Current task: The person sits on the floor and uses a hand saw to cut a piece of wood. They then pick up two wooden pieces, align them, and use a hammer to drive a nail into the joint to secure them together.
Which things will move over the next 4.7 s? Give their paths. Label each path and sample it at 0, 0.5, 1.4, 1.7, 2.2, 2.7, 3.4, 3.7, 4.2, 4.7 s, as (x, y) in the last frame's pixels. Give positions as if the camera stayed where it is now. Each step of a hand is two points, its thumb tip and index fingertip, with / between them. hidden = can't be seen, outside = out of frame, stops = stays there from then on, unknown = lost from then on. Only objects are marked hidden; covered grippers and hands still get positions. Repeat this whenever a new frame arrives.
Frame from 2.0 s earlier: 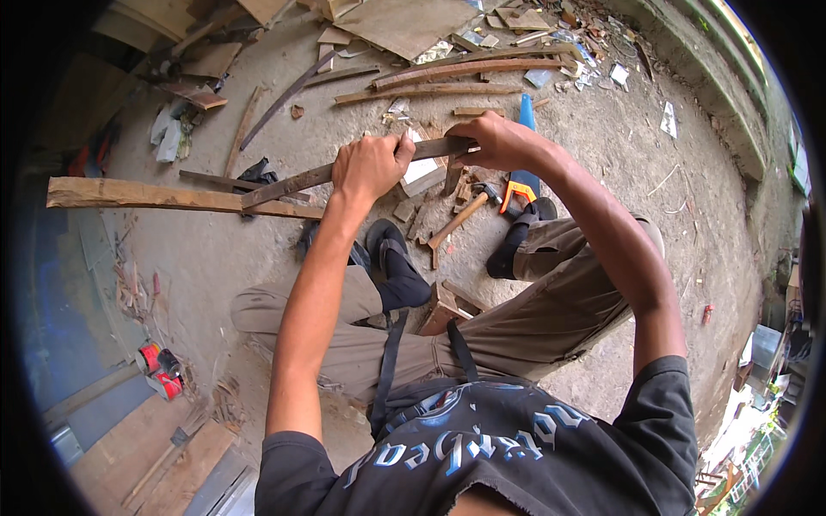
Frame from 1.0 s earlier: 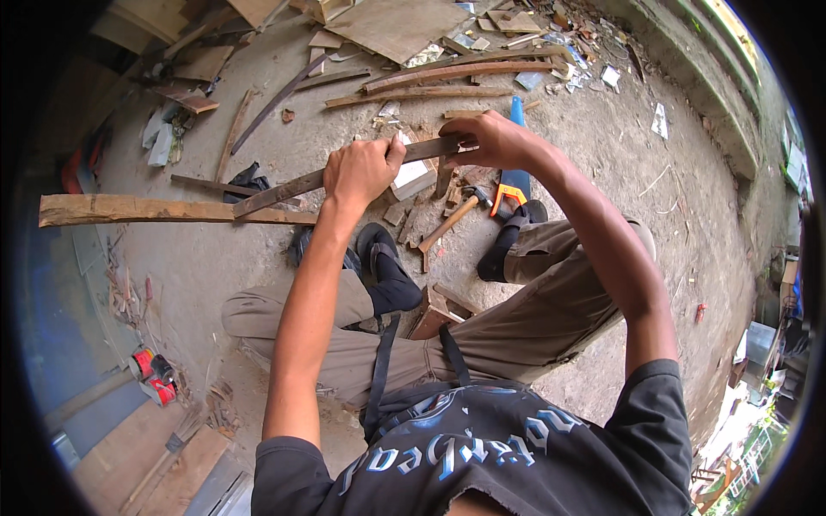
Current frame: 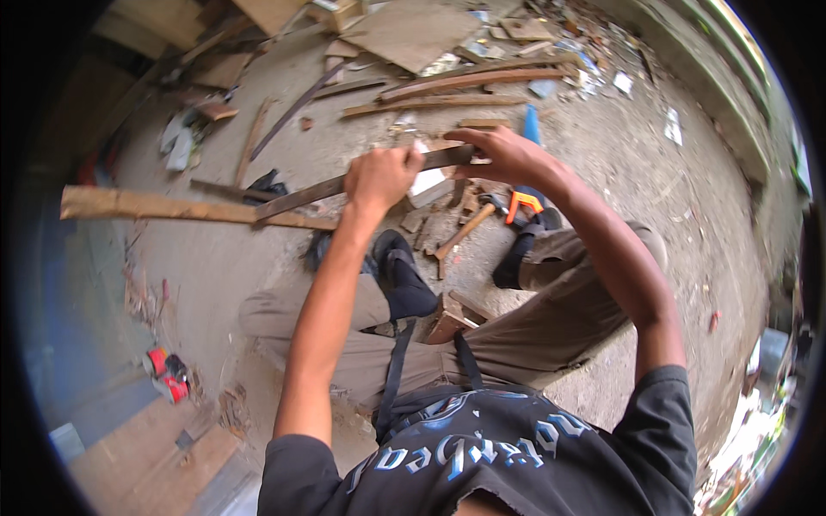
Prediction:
dark wooden slat with holes: (361, 181) (364, 172) (365, 175) (370, 171) (371, 161) (368, 167) stops
long light-brown wooden beam: (194, 209) (194, 209) (194, 196) (197, 185) (205, 168) (205, 188) (197, 194) stops
left hand: (419, 146)/(404, 164) (261, 196)/(266, 190) (225, 220)/(253, 198) (229, 213)/(255, 193) (230, 199)/(252, 179) (231, 201)/(253, 190) (429, 164)/(415, 143) (429, 161)/(414, 144) stops
right hand: (458, 172)/(448, 137) (468, 164)/(463, 143) (473, 164)/(471, 145) (476, 166)/(475, 145) (476, 163)/(476, 140) (473, 164)/(473, 142) (470, 163)/(468, 143) (470, 165)/(466, 136) (466, 169)/(469, 142) (467, 170)/(469, 145)

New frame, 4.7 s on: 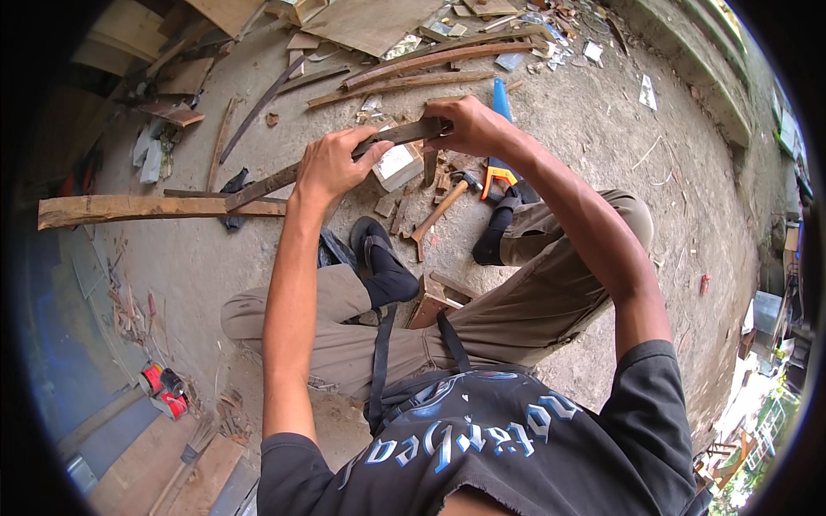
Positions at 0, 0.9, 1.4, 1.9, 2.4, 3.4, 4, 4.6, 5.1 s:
dark wooden slat with holes: (336, 156) (325, 150) (339, 137) (337, 129) (333, 141) (332, 148) (329, 151) stops
long light-brown wooden beam: (161, 206) (161, 206) (161, 206) (197, 141) (172, 187) (168, 201) (156, 199) (149, 207) (153, 199)
left hand: (389, 147)/(372, 133) (393, 138)/(376, 127) (295, 130)/(295, 126) (234, 133)/(242, 144) (221, 171)/(235, 181) (223, 181)/(236, 189) (227, 178)/(241, 191) (214, 197)/(234, 191) (199, 216)/(235, 186)
right hand: (430, 147)/(431, 122) (433, 102)/(426, 112) (451, 106)/(439, 120) (452, 96)/(433, 121) (447, 87)/(428, 121) (439, 93)/(434, 122) stops

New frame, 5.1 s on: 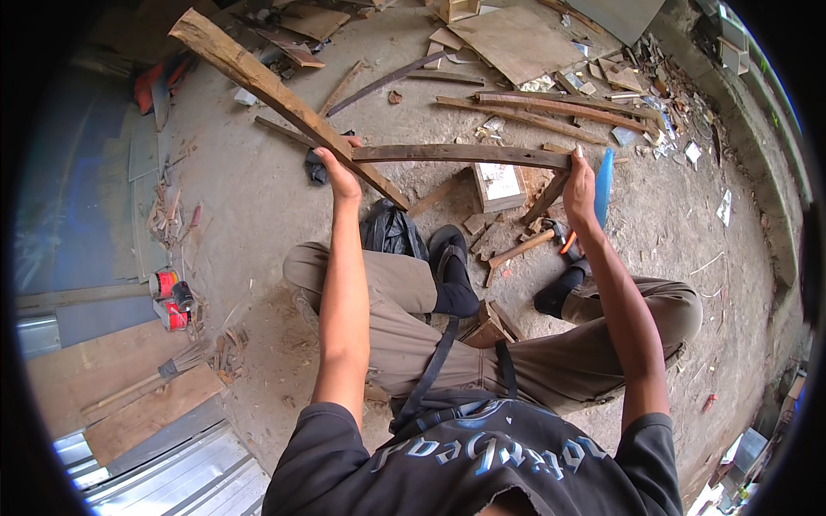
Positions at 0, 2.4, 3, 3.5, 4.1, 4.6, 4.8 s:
long light-brown wooden beam: (294, 111) (299, 133) stops
left hand: (312, 153)/(356, 142) (382, 161)/(340, 160) (498, 173)/(477, 158) stops

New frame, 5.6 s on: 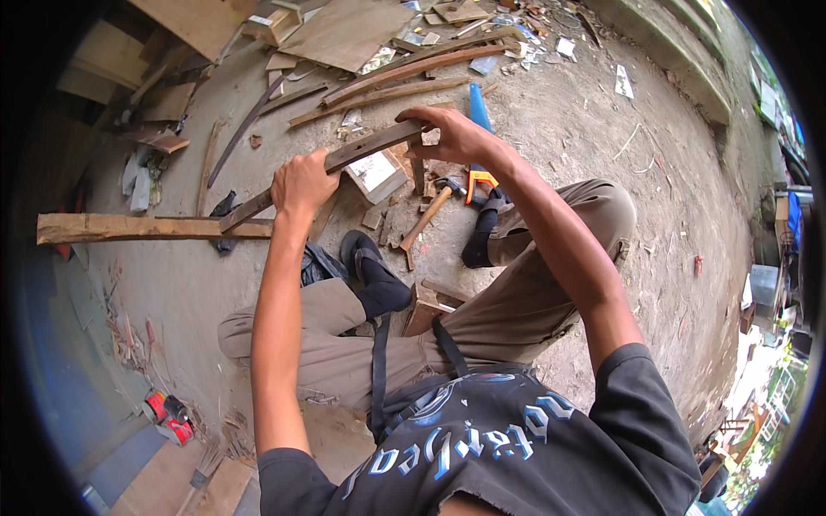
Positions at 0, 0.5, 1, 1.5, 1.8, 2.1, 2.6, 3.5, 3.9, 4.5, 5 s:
dark wooden slat with holes: (320, 166) (322, 167) (322, 167) (315, 172) (309, 168) (292, 167) stops
short dark wooden stick: (417, 165) (419, 163) (421, 166) (415, 164) (419, 155) (461, 107) (460, 124) (403, 102) (410, 124) (430, 135) (418, 119)
left hand: (342, 167)/(323, 161) (337, 169)/(319, 166) (335, 168)/(320, 164) (340, 168)/(321, 167) (330, 164)/(316, 162) (310, 164)/(294, 163) stops
right hand: (408, 155)/(403, 119) (413, 150)/(409, 126) (406, 144)/(406, 124) (413, 122)/(408, 120) (425, 155)/(418, 136) (499, 66)/(489, 71) (478, 94)/(467, 100) (430, 116)/(414, 119) (409, 123)/(411, 135) (428, 99)/(433, 117) (415, 104)/(404, 115)

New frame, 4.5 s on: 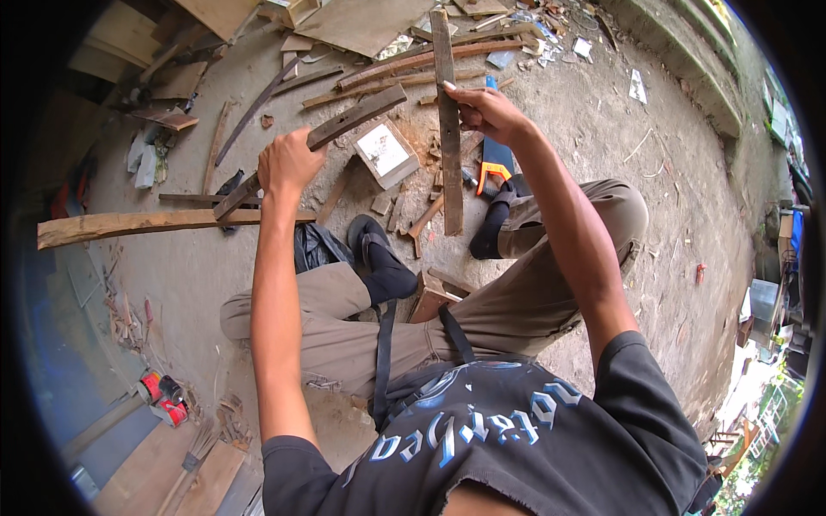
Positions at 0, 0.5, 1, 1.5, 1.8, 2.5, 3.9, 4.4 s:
dark wooden slat with holes: (307, 143) (308, 141) (308, 143) (310, 145) (317, 153) (321, 151) stops
short dark wooden stick: (448, 123) (437, 105) (444, 110) (437, 140) (432, 145) (428, 153) stops
left hand: (325, 139)/(310, 138) (327, 140)/(311, 138) (326, 140)/(310, 140) (330, 145)/(312, 146) (337, 150)/(317, 151) (337, 152)/(323, 147) (347, 152)/(333, 147) (359, 151)/(333, 149)
right hand: (448, 87)/(453, 105) (436, 90)/(423, 101) (426, 120)/(428, 117) (422, 136)/(425, 133) (414, 138)/(417, 131) (409, 140)/(403, 128) (421, 102)/(406, 111) (430, 102)/(419, 107)

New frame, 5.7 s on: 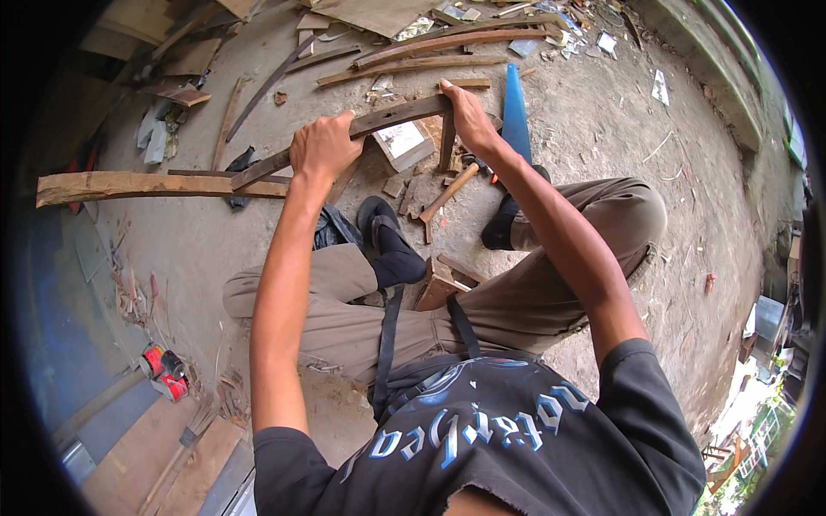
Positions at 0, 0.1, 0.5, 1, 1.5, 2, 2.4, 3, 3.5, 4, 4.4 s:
long light-brown wooden beam: (168, 184) (168, 184) (168, 184) (168, 184) (168, 184) (168, 184) (173, 141) (164, 175) (164, 183) (167, 169) (173, 161)
left hand: (369, 132)/(346, 127) (368, 132)/(346, 127) (366, 130)/(347, 127) (360, 129)/(349, 125) (312, 123)/(295, 113) (166, 199)/(156, 204) (232, 129)/(242, 129) (232, 160)/(242, 171) (226, 162)/(238, 172) (231, 155)/(242, 164) (233, 151)/(245, 160)
right hand: (449, 82)/(440, 97) (451, 80)/(443, 100) (456, 81)/(447, 103) (450, 86)/(445, 106) (452, 88)/(445, 98) (460, 91)/(451, 93) (459, 102)/(452, 89) (465, 78)/(450, 106) (466, 81)/(442, 97) (456, 83)/(447, 104) (458, 98)/(451, 91)

